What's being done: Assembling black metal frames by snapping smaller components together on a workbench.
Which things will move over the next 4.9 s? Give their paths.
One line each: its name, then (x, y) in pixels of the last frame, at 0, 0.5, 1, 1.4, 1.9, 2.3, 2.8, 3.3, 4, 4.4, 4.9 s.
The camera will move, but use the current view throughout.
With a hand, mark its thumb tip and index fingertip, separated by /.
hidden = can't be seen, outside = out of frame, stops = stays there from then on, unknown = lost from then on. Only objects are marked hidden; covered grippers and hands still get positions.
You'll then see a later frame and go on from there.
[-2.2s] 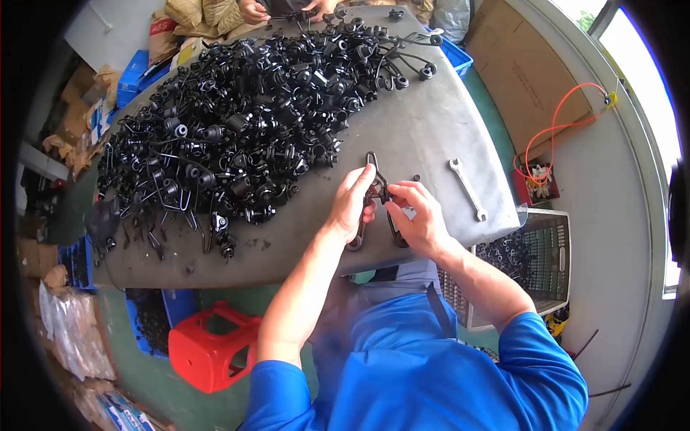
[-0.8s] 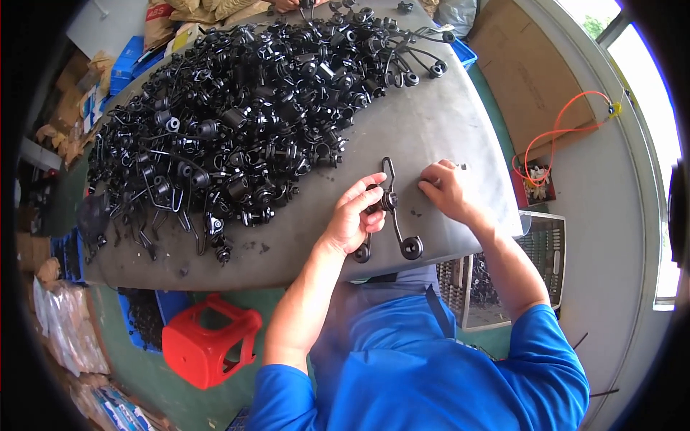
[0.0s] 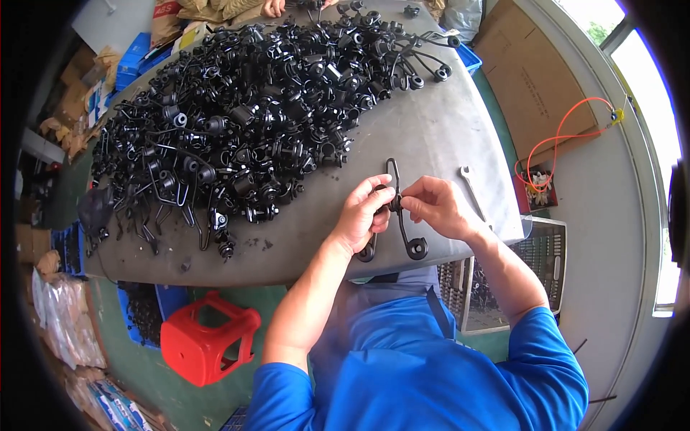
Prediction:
black wire frame with coil ends and clamp: (394, 204) (395, 204) (395, 204) (395, 206) (397, 204) (395, 204) (386, 205) (391, 190) (477, 121) (450, 113) (424, 103)
left hand: (389, 190)/(390, 180) (394, 192)/(392, 179) (392, 191)/(391, 179) (393, 193)/(392, 181) (392, 190)/(395, 179) (390, 190)/(393, 178) (394, 194)/(387, 175) (401, 186)/(392, 157) (484, 117)/(478, 104) (458, 111)/(439, 100) (436, 108)/(410, 98)
right hand: (404, 200)/(406, 202) (409, 201)/(414, 204) (404, 201)/(407, 211) (415, 214)/(410, 211) (424, 215)/(420, 213) (425, 212)/(421, 208) (549, 209)/(546, 203) (531, 253)/(530, 250) (491, 250)/(491, 248) (526, 223)/(532, 217) (528, 214)/(530, 219)

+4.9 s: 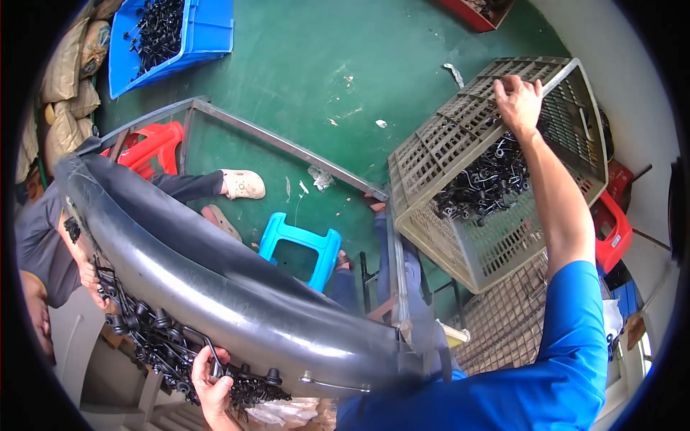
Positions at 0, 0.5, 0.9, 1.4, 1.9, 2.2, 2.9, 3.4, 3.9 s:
left hand: (231, 379)/(208, 346) (210, 326)/(179, 297) (229, 296)/(216, 275) (215, 286)/(207, 271) (207, 288)/(197, 277) (206, 292)/(198, 284) (207, 356)/(202, 347) (209, 299)/(204, 297) (214, 291)/(201, 278)
right hand: (496, 83)/(506, 80) (498, 72)/(504, 76) (497, 74)/(503, 78) (498, 85)/(501, 87) (472, 61)/(473, 55) (447, 43)/(451, 36) (429, 46)/(432, 45) (372, 97)/(372, 96) (321, 272)/(318, 268)

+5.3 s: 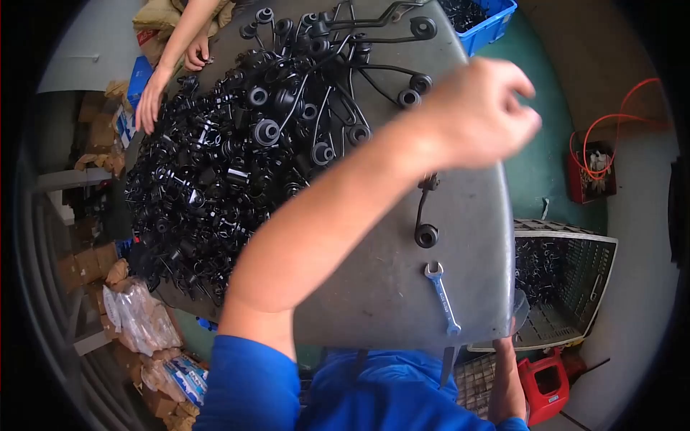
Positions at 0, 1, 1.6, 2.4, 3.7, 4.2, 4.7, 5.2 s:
black wire frame with coil ends and clamp: (429, 187) (416, 205) (405, 216) (352, 269) (371, 224) (357, 231) (349, 245) (364, 253)
small black clamp washer: hidden hidden (422, 236) (422, 236) (384, 216) (358, 241) (357, 253) (356, 266)
left hand: (519, 115)/(509, 96) (419, 205)/(406, 172) (403, 239)/(390, 202) (360, 264)/(329, 234) (386, 227)/(365, 211) (373, 252)/(371, 217) (359, 263)/(345, 221) (372, 266)/(347, 225)
right hand: (495, 305)/(493, 306) (463, 326)/(467, 324) (448, 369)/(449, 359) (551, 319)/(549, 316) (402, 198)/(402, 191) (385, 237)/(370, 224) (387, 259)/(377, 232) (373, 262)/(374, 251)

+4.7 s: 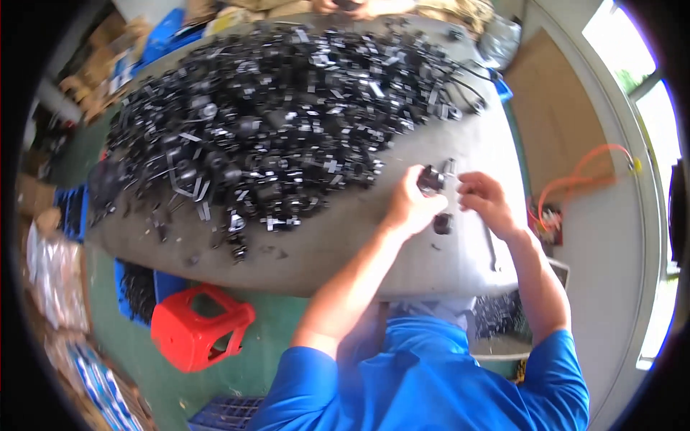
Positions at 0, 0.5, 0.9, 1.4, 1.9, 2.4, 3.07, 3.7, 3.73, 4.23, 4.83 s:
black wire frame with coil ends and clamp: (437, 185) (443, 196) (446, 196) (447, 197) (448, 198) (449, 198) (446, 195) (442, 194) (441, 194) (443, 195) (448, 197)
small black clamp washer: (452, 185) (453, 192) (456, 195) (458, 198) (458, 199) (458, 201) (453, 194) hidden hidden hidden hidden
left hand: (442, 201)/(428, 172) (445, 210)/(429, 175) (449, 213)/(429, 175) (449, 213)/(432, 174) (450, 214)/(432, 175) (451, 214)/(434, 175) (450, 211)/(428, 174) (446, 205)/(424, 172) (446, 205)/(424, 172) (448, 209)/(426, 176) (450, 212)/(428, 176)
right hand: (465, 198)/(459, 179) (458, 197)/(458, 190) (457, 200)/(459, 193) (462, 206)/(463, 198) (461, 209)/(461, 204) (461, 201)/(460, 203) (457, 200)/(457, 189) (456, 223)/(456, 212) (457, 222)/(457, 213) (462, 203)/(463, 196) (464, 192)/(464, 206)

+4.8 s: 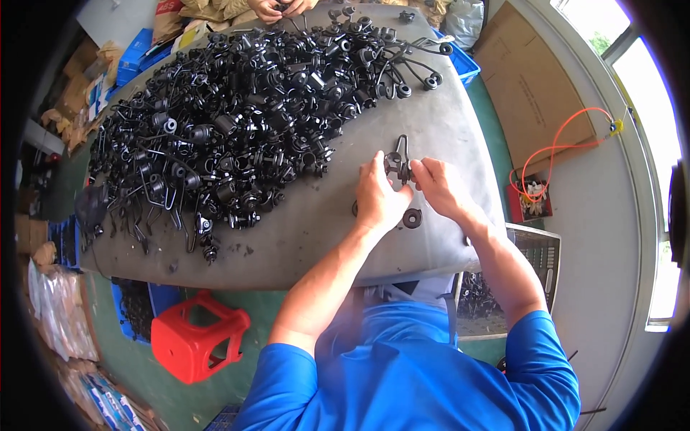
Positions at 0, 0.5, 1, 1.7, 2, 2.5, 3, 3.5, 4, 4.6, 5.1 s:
black wire frame with coil ends and clamp: (400, 172) (400, 173) (396, 180) (393, 187) (363, 201) (371, 189) (378, 200) (368, 166) (552, 247) hidden hidden
silver open-end wrench: (467, 239) (467, 239) (467, 239) (467, 239) (461, 210) (440, 205) (405, 216) (435, 172) stops
left hand: (404, 187)/(376, 155) (407, 188)/(378, 155) (401, 196)/(373, 162) (401, 201)/(373, 166) (369, 213)/(328, 182) (370, 173)/(372, 185) (386, 210)/(373, 188) (387, 176)/(377, 165) (381, 62)/(366, 42) (358, 78)/(348, 82) (367, 75)/(364, 81)
right hand: (413, 164)/(418, 179) (417, 165)/(420, 178) (409, 171)/(412, 188) (409, 185)/(412, 195) (452, 208)/(460, 188) (445, 219)/(443, 213) (412, 227)/(410, 223) (422, 198)/(433, 165) (550, 248)/(547, 252) (541, 178)/(542, 172) (403, 73)/(404, 52)

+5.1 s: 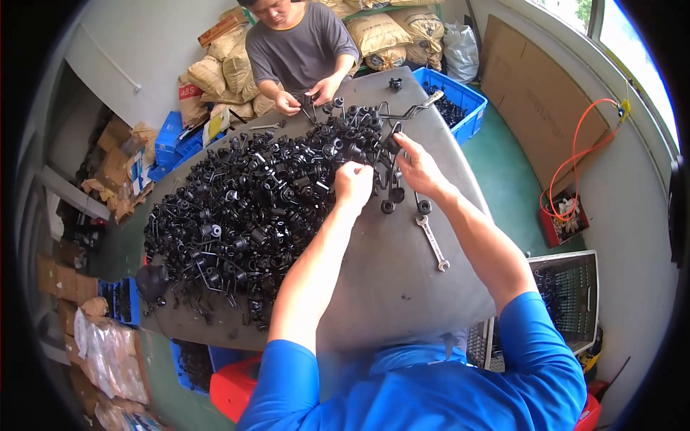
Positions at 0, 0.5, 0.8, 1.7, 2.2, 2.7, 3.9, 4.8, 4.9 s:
black wire frame with coil ends: (385, 170) (414, 151) (414, 132) (408, 133) (449, 129) (391, 243) (349, 274) stops
black wire frame with coil ends: (403, 181) (420, 193) (420, 193) (418, 184) stops
left hand: (366, 167)/(366, 172) (415, 164)/(410, 162) (432, 138)/(430, 143) (407, 138)/(413, 147) (398, 154)/(399, 155) (317, 180)/(306, 176) (386, 248)/(385, 234) (377, 251)/(377, 238) (378, 249)/(379, 235)
right hand: (394, 158)/(393, 136) (438, 162)/(443, 152) (430, 169)/(441, 156) (428, 159)/(422, 152) (457, 132)/(452, 128) (420, 277)/(408, 265) (409, 259)/(405, 258) (402, 256)/(398, 256) (401, 257)/(398, 258)

